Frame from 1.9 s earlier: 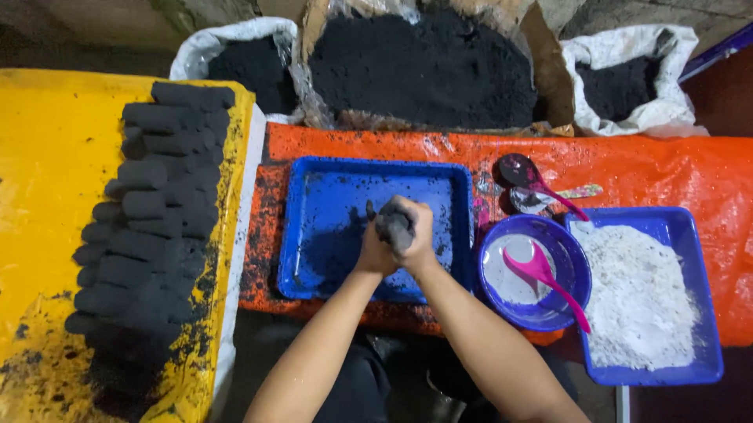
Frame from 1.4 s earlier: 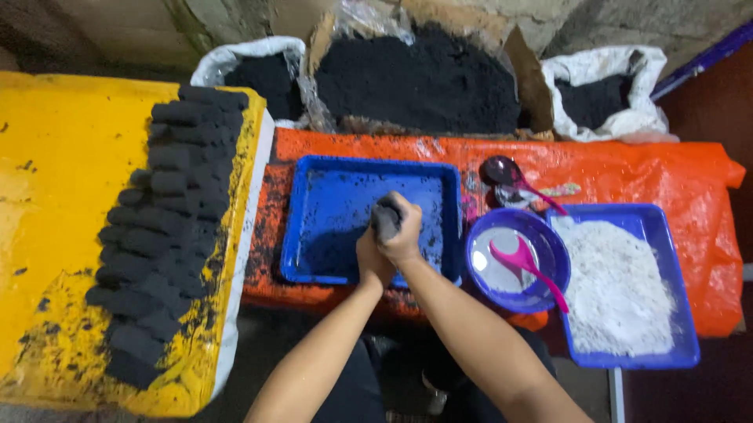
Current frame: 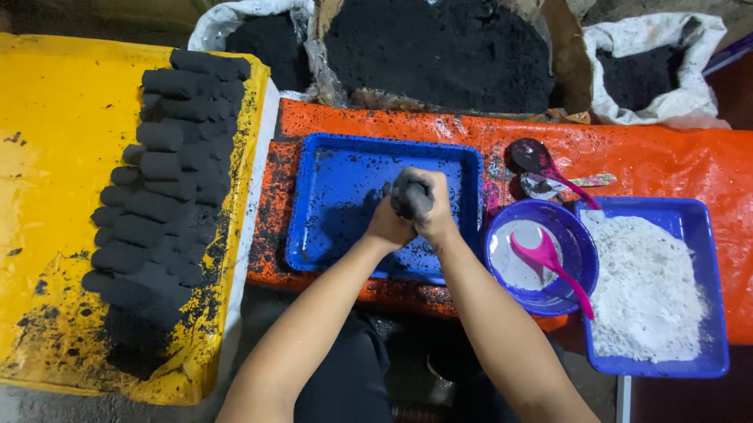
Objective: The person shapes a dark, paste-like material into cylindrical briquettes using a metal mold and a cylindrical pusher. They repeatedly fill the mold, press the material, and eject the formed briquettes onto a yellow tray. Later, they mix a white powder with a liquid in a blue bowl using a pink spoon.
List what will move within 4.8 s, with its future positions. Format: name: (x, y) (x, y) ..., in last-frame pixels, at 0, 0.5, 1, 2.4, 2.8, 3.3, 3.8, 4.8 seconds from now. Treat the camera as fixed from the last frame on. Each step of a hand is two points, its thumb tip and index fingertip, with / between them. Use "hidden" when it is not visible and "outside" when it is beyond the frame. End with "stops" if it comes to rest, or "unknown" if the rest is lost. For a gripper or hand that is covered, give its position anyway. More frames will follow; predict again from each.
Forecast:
black cylindrical pusher: (411, 199) (403, 203) (398, 216) (413, 193) (412, 195) (406, 199) (417, 201) (421, 203)
left hand: (420, 213)/(416, 210) (410, 209)/(407, 208) (423, 239)/(419, 238) (416, 208)/(416, 210) (410, 209)/(409, 210) (399, 201)/(397, 201) (414, 219)/(409, 214) (434, 238)/(432, 232)
right hand: (398, 184)/(399, 199) (391, 191)/(393, 203) (384, 199)/(389, 207) (398, 182)/(397, 198) (397, 184)/(399, 196) (397, 179)/(395, 192) (407, 185)/(406, 195) (412, 198)/(406, 208)

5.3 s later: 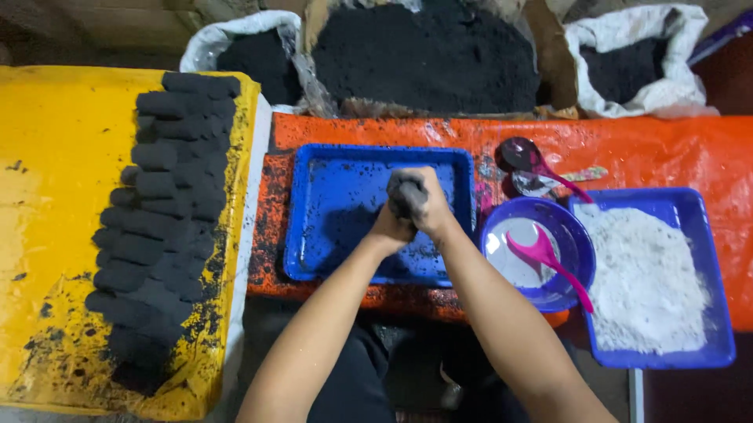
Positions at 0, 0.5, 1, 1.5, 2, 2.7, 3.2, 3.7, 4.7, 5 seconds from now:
shiny metal tube mold: hidden hidden hidden (410, 226) (359, 200) (317, 234) (260, 277) (17, 408) (1, 387) (4, 383)
black cylindrical pusher: (407, 197) (407, 197) (413, 205) (424, 202) (473, 194) (447, 252) (451, 259) outside outside outside
left hand: (418, 225)/(418, 219) (417, 219)/(416, 212) (415, 214)/(413, 206) (426, 226)/(415, 214) (355, 185)/(356, 192) (313, 214)/(324, 227) (259, 261)/(267, 261) outside/(27, 390) outside/(3, 371) outside/(12, 366)
right hand: (400, 190)/(398, 203) (393, 186)/(397, 202) (401, 194)/(399, 205) (423, 202)/(411, 189) (547, 142)/(529, 162) (451, 255)/(471, 233) (452, 291)/(470, 278) outside outside outside

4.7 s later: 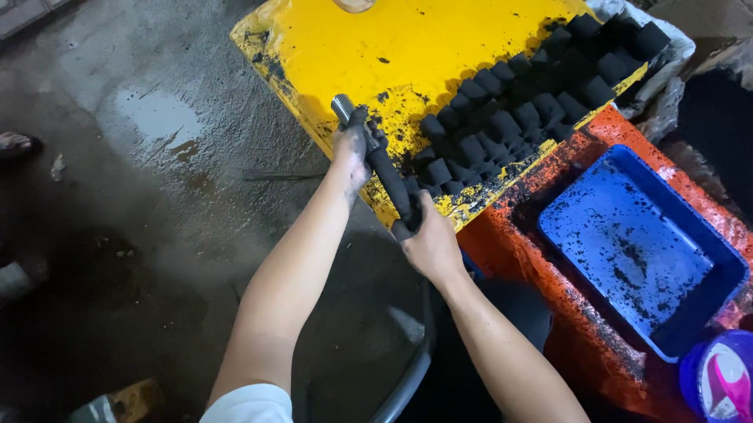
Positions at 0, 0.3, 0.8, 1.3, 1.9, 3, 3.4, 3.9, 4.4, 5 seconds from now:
shiny metal tube mold: (353, 123) (352, 123) (357, 124) (358, 124) (366, 117) (366, 126) (366, 128) (374, 135) (374, 139) (370, 147)
black cylindrical pusher: (393, 186) (394, 184) (387, 181) (386, 184) (391, 182) (387, 187) (380, 193) (378, 202) (378, 209) (373, 214)
left hand: (364, 110)/(357, 115) (366, 108)/(360, 117) (373, 113)/(366, 118) (372, 120)/(370, 124) (384, 113)/(378, 118) (386, 124)/(381, 128) (382, 133)/(382, 134) (386, 146)/(384, 147) (389, 150)/(389, 156) (383, 170)/(380, 164)
right hand: (395, 223)/(406, 199) (399, 218)/(407, 200) (391, 219)/(401, 197) (390, 218)/(400, 197) (388, 212)/(400, 195) (379, 215)/(392, 202) (366, 220)/(378, 214) (365, 223)/(362, 223) (363, 228)/(370, 232) (360, 235)/(361, 235)

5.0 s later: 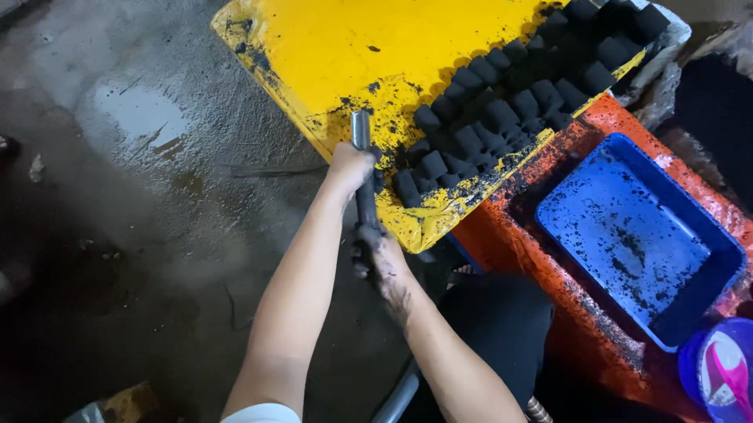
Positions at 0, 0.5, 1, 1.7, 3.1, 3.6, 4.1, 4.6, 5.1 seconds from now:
shiny metal tube mold: (361, 139) (366, 136) (366, 147) (364, 150) (371, 188) (594, 222) (692, 293) (681, 289) (653, 290)
black cylindrical pusher: (367, 209) (371, 206) (372, 205) (368, 205) (374, 229) (574, 277) (657, 335) (648, 330) (624, 329)
short black briquette: hidden hidden hidden hidden (365, 124) (365, 124) (392, 121) (420, 127) (418, 129)
left hand: (376, 163)/(372, 157) (378, 154)/(378, 155) (377, 163)/(374, 162) (377, 171)/(374, 169) (392, 189)/(364, 189) (351, 157)/(359, 110) (406, 142)/(387, 98) (426, 140)/(424, 95) (446, 130)/(414, 90)
right hand: (353, 231)/(355, 231) (360, 226)/(359, 230) (358, 217)/(357, 224) (355, 214)/(352, 221) (363, 235)/(367, 227) (549, 280)/(550, 277) (638, 324)/(638, 334) (624, 319)/(630, 325) (635, 337)/(623, 333)

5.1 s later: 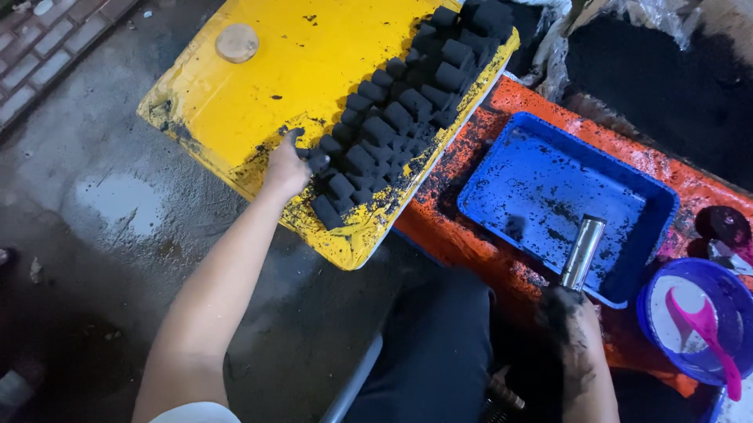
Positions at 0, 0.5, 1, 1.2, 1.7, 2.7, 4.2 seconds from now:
shiny metal tube mold: (582, 254) (586, 256) (583, 245) (572, 238) (561, 227) (542, 214) (544, 201)
black cylindrical pusher: (566, 298) (569, 301) (580, 285) (577, 278) (578, 263) (577, 256) (603, 260)
left hand: (330, 158)/(296, 130) (298, 171)/(291, 130) (533, 226)/(525, 208) (590, 236)/(575, 241) (583, 220)/(579, 225) (563, 215)/(560, 217) (544, 168)/(539, 177)
right hand: (576, 304)/(568, 302) (551, 294)/(558, 297) (562, 283)/(566, 283) (557, 279)/(583, 269) (562, 262)/(587, 262) (574, 277)/(582, 274) (609, 315)/(624, 286)

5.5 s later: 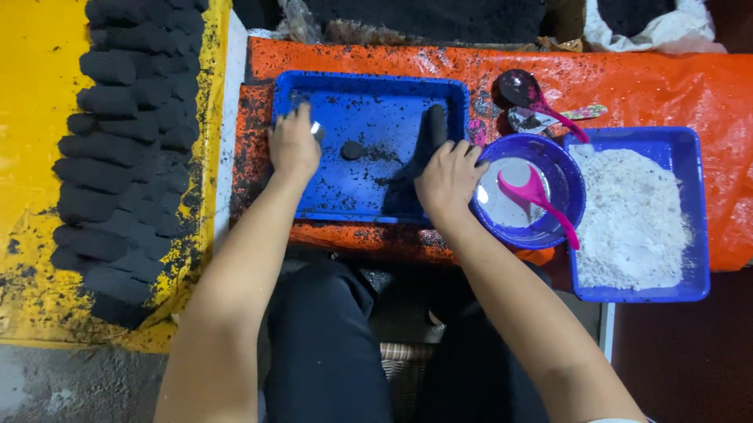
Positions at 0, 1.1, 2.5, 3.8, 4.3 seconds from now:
shiny metal tube mold: (313, 133) (301, 152) stops
black cylindrical pusher: (438, 136) (445, 138) (441, 137) (447, 139) (450, 146)
small lump of dark paste: (352, 150) (365, 150) (362, 147) (379, 154) (378, 153)
left hand: (311, 140)/(307, 111) (362, 155)/(369, 151) (371, 184)/(376, 149) (372, 171)/(364, 127) (363, 149)/(362, 140)
right hand: (442, 158)/(449, 146) (440, 167)/(437, 149) (437, 169)/(432, 158) (444, 188)/(439, 170) (488, 204)/(488, 160)

